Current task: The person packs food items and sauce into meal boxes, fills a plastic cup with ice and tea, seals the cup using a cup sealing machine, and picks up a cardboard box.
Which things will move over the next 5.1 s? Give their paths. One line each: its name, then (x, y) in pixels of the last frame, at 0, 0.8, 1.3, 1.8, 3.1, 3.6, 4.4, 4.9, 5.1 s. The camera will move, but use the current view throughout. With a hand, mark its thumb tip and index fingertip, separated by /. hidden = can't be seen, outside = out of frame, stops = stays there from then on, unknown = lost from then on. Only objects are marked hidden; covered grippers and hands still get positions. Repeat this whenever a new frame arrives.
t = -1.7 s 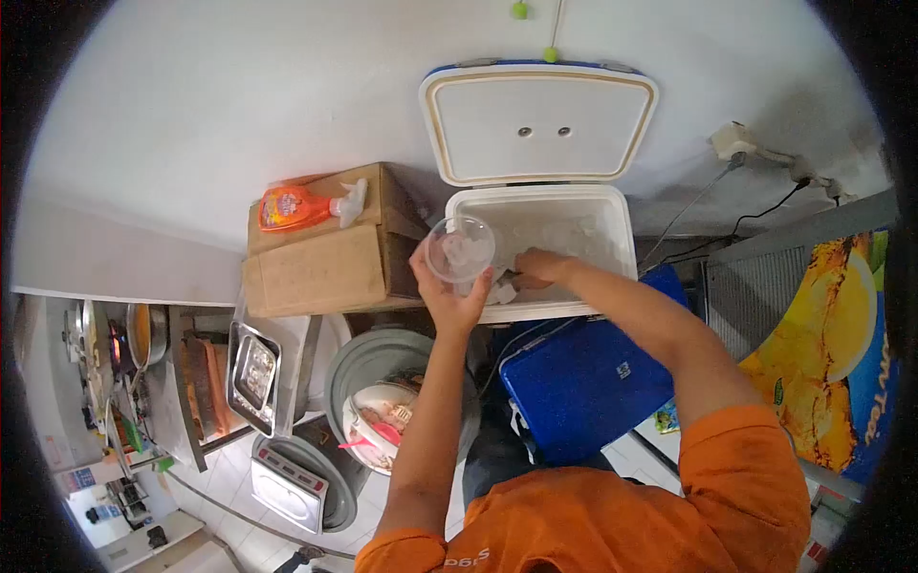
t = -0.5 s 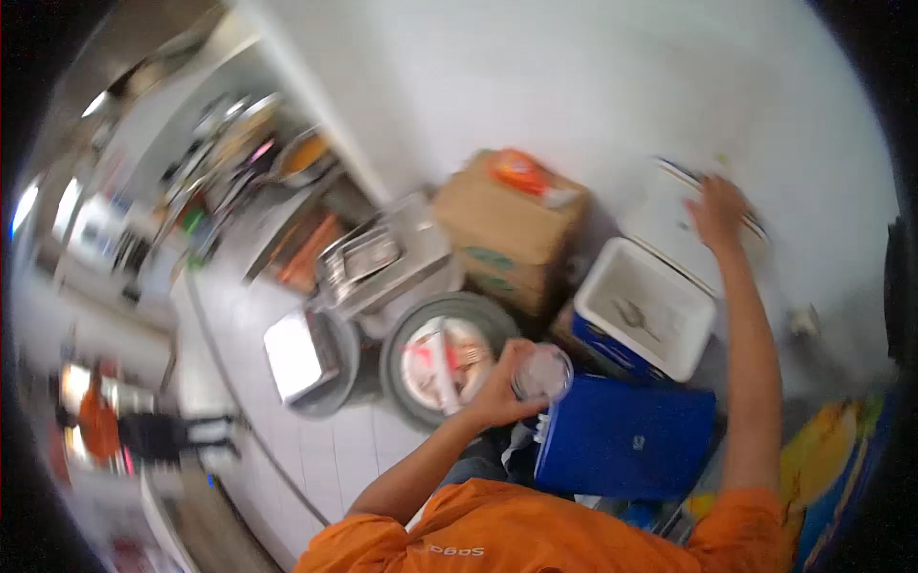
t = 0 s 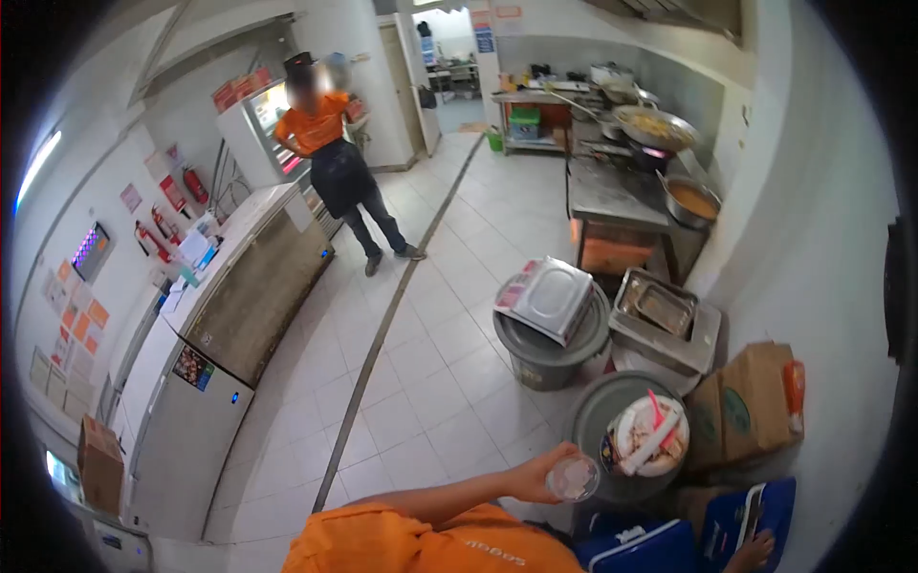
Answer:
clear plastic drink cup: (572, 477) (275, 572) hidden hidden hidden hidden hidden hidden hidden
left hand: (562, 501)/(581, 457) outside/(270, 556) unknown
right hand: (753, 538)/(768, 533) (372, 521)/(369, 509) outside outside outside unknown

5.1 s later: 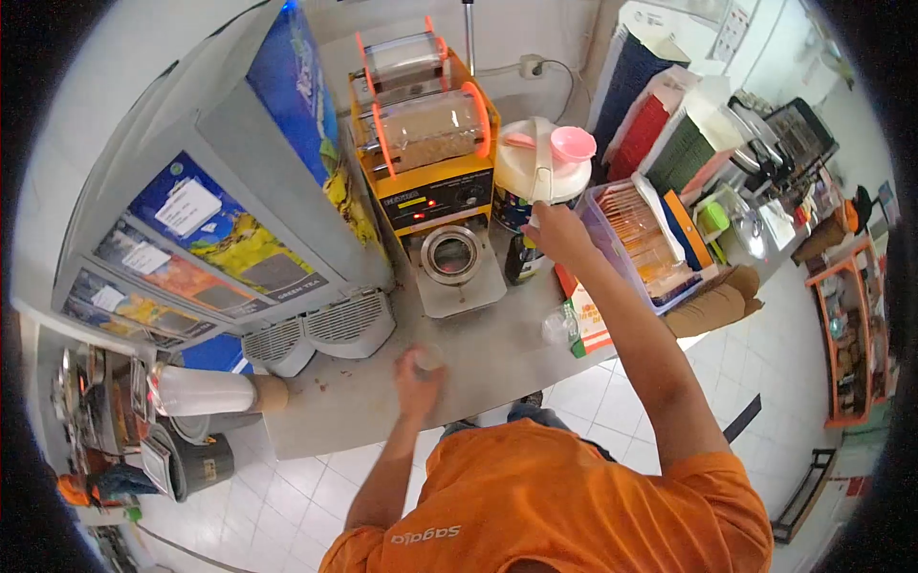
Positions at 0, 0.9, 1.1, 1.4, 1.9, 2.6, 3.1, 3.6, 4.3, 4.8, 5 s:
small clear measuring cup: (425, 362) hidden hidden hidden (453, 358) stops
dark syrup bottle with yellow neck: (524, 255) (493, 370) (458, 400) (430, 411) (423, 398) (404, 391) (398, 388) (395, 386) (398, 386) (419, 390) (431, 398)
small white bottle cap: (534, 222) hidden hidden hidden hidden (494, 380) (495, 398) (499, 397) (499, 394) (445, 379) (468, 401)
left hand: (439, 369)/(420, 352) (528, 371)/(491, 335) (485, 412)/(461, 371) (431, 443)/(433, 396) (422, 429)/(429, 389) (408, 412)/(412, 375) (404, 412)/(407, 371) (400, 408)/(405, 368) (403, 409)/(407, 368) (429, 414)/(423, 384) (445, 427)/(449, 387)
right hand: (528, 227)/(543, 215) (497, 354)/(520, 337) (457, 399)/(474, 375) (430, 431)/(426, 406) (430, 399)/(438, 378) (493, 393)/(491, 374) (493, 411)/(492, 396) (496, 410)/(496, 392) (496, 406)/(497, 388) (452, 391)/(446, 376) (475, 409)/(473, 392)

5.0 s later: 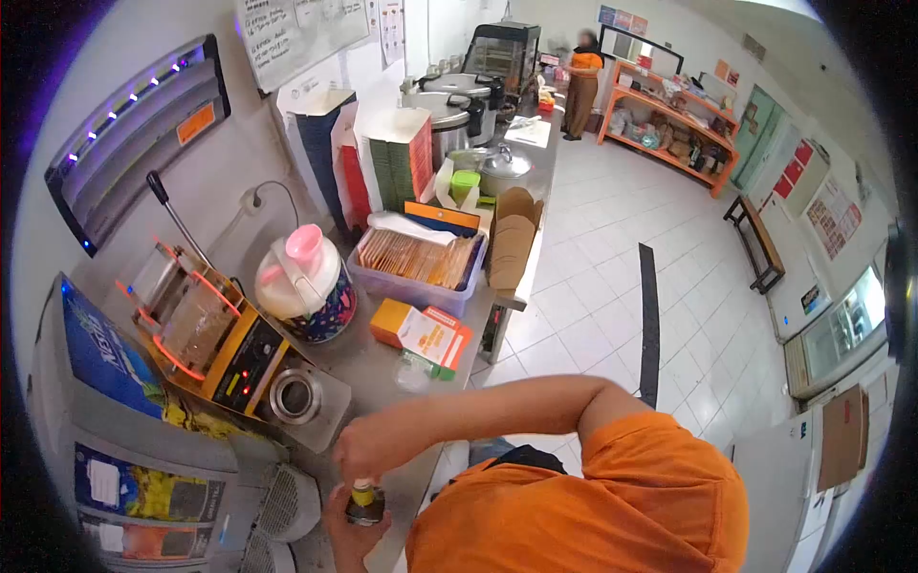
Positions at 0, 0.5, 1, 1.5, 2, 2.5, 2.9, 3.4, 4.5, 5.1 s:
small clear measuring cup: (361, 464) (361, 464) (361, 464) (361, 464) (361, 464) (361, 464) (361, 464) (361, 464) (251, 484) (250, 483)
dark syrup bottle with yellow neck: (364, 503) (365, 334) (350, 321) (350, 336) (357, 336) (353, 339) (350, 340) stops
small white bottle cap: (363, 483) (342, 374) (336, 294) hidden hidden hidden hidden (332, 312) stops
left hand: (390, 512)/(360, 485) (385, 336)/(354, 321) (364, 319)/(339, 314) (367, 332)/(328, 330) (373, 332)/(337, 322) (368, 331)/(343, 326) (366, 334)/(337, 327) (390, 506)/(342, 510) (368, 519)/(340, 516) (395, 417)/(369, 398)
right hand: (372, 483)/(361, 474) (337, 305)/(343, 293) (339, 295)/(330, 294) (330, 320)/(329, 312) (329, 318)/(328, 312) (328, 328)/(328, 320) (320, 329)/(325, 314) (408, 450)/(403, 433) (247, 496)/(243, 476) (243, 485)/(239, 470)

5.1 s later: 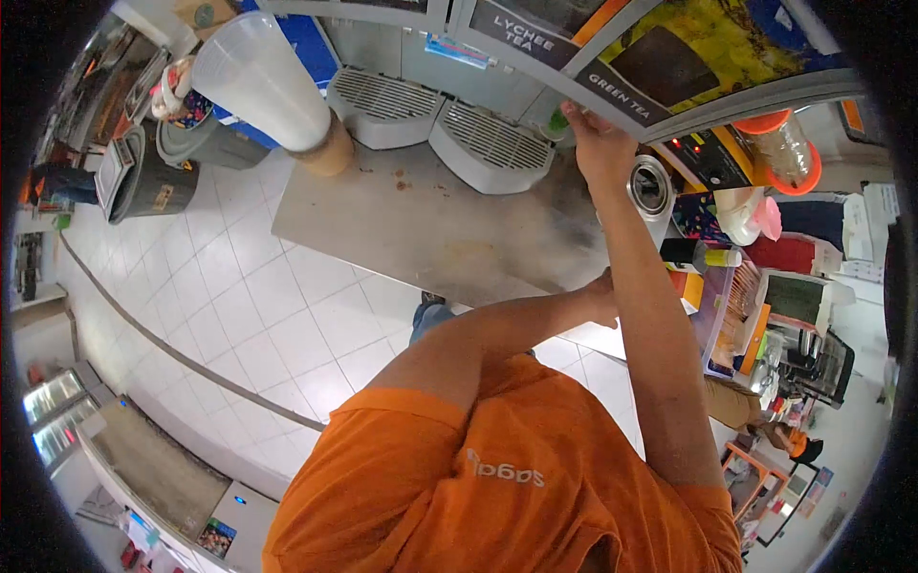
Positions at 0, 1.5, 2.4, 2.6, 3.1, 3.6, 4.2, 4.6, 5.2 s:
clear plastic drink cup: hidden (493, 182) (487, 179) (473, 190) (430, 240) (427, 235) (449, 229) (452, 221) (479, 177)
small clear measuring cup: (559, 120) (564, 150) (555, 148) (580, 130) (576, 130) (568, 121) (573, 118) (569, 119) (568, 125)
left hand: (641, 321)/(654, 287) (508, 215)/(489, 148) (501, 218)/(491, 152) (486, 227)/(476, 163) (438, 274)/(416, 221) (435, 274)/(407, 219) (461, 268)/(439, 208) (467, 262)/(446, 196) (498, 219)/(473, 152)
right hand: (563, 112)/(578, 108) (559, 174)/(577, 139) (548, 168)/(570, 134) (563, 121)/(586, 109) (568, 109)/(582, 102) (568, 101)/(584, 92) (566, 108)/(583, 105) (564, 108)/(583, 104) (565, 121)/(585, 117)

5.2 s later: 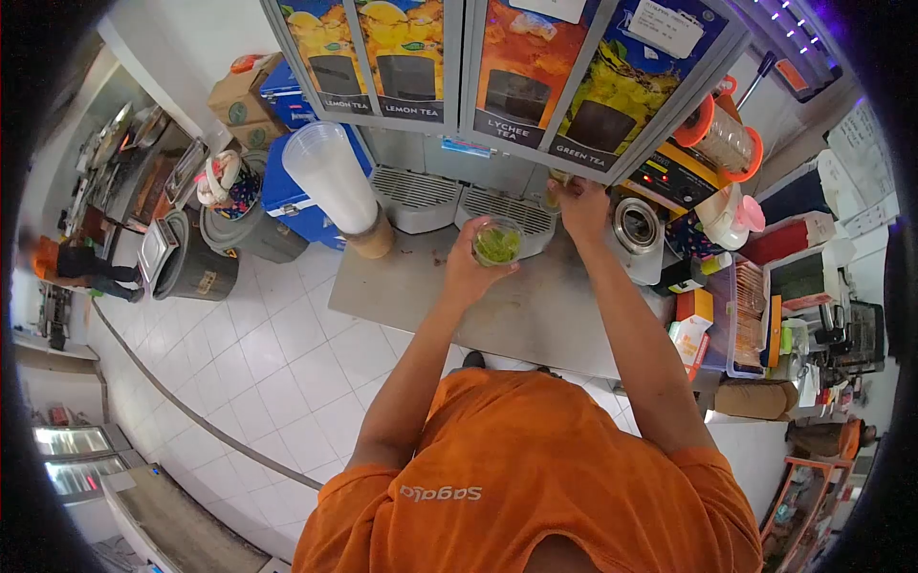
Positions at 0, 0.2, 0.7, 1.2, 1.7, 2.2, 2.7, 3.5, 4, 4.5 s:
clear plastic drink cup: (498, 242) (500, 240) (502, 253) (497, 252) (500, 260) (642, 264) (655, 220) hidden hidden hidden
small clear measuring cup: (556, 188) (557, 188) (533, 233) (527, 236) (533, 201) (536, 198) (536, 198) hidden hidden hidden
cup sealer's sliding metal tray: (637, 236) (637, 236) (637, 236) (637, 236) (637, 236) (637, 236) (637, 236) (649, 219) (637, 210) hidden
left hand: (516, 268)/(490, 221) (518, 263)/(492, 216) (518, 277)/(498, 228) (514, 277)/(490, 230) (515, 289)/(493, 239) (633, 295)/(626, 231) (627, 284)/(615, 276) (634, 216)/(632, 219) (623, 204)/(614, 200) (700, 180)/(679, 134)
right hand: (553, 186)/(568, 179) (554, 189)/(572, 176) (555, 244)/(538, 222) (542, 245)/(528, 221) (531, 218)/(551, 193) (641, 286)/(669, 224) (647, 232)/(676, 203) (740, 154)/(741, 124) (710, 147)/(704, 125) (721, 140)/(741, 123)

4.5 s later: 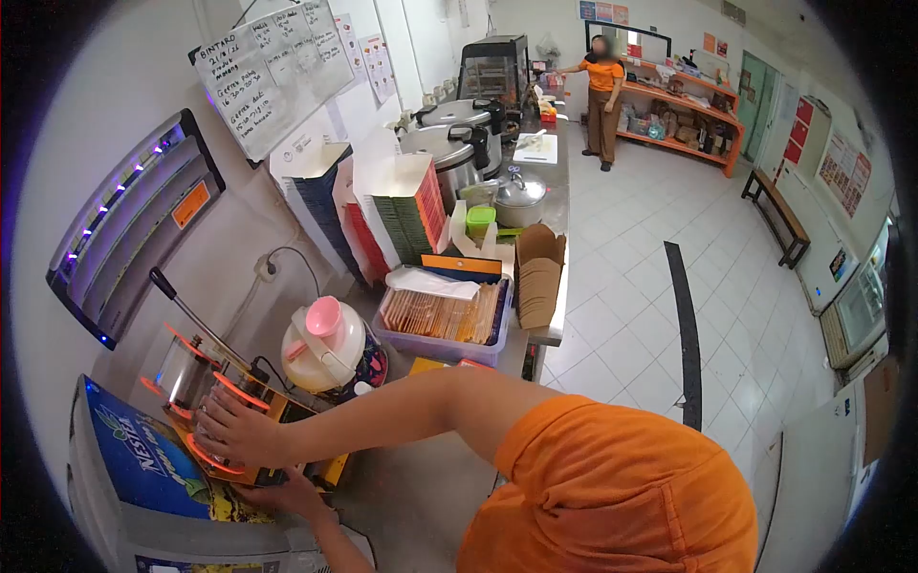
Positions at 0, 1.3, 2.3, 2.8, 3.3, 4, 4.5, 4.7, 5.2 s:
cup sealer's lever with black grip: (172, 294) (312, 424) (320, 426) (320, 428) (319, 426) (302, 394) (166, 299) (158, 310) (158, 310)
left hand: (273, 455)/(234, 477) (269, 445)/(227, 471) (273, 454)/(240, 479) (273, 458)/(243, 482) (274, 455)/(246, 479) (276, 457)/(246, 483) (288, 468)/(260, 487) (328, 472)/(310, 485) (316, 467)/(318, 466)
right hand: (226, 452)/(202, 434) (323, 403)/(319, 413) (331, 405)/(333, 418) (331, 405)/(332, 419) (330, 404)/(329, 418) (305, 389)/(303, 402) (159, 311)/(164, 276) (188, 406)/(174, 387) (246, 442)/(205, 420)

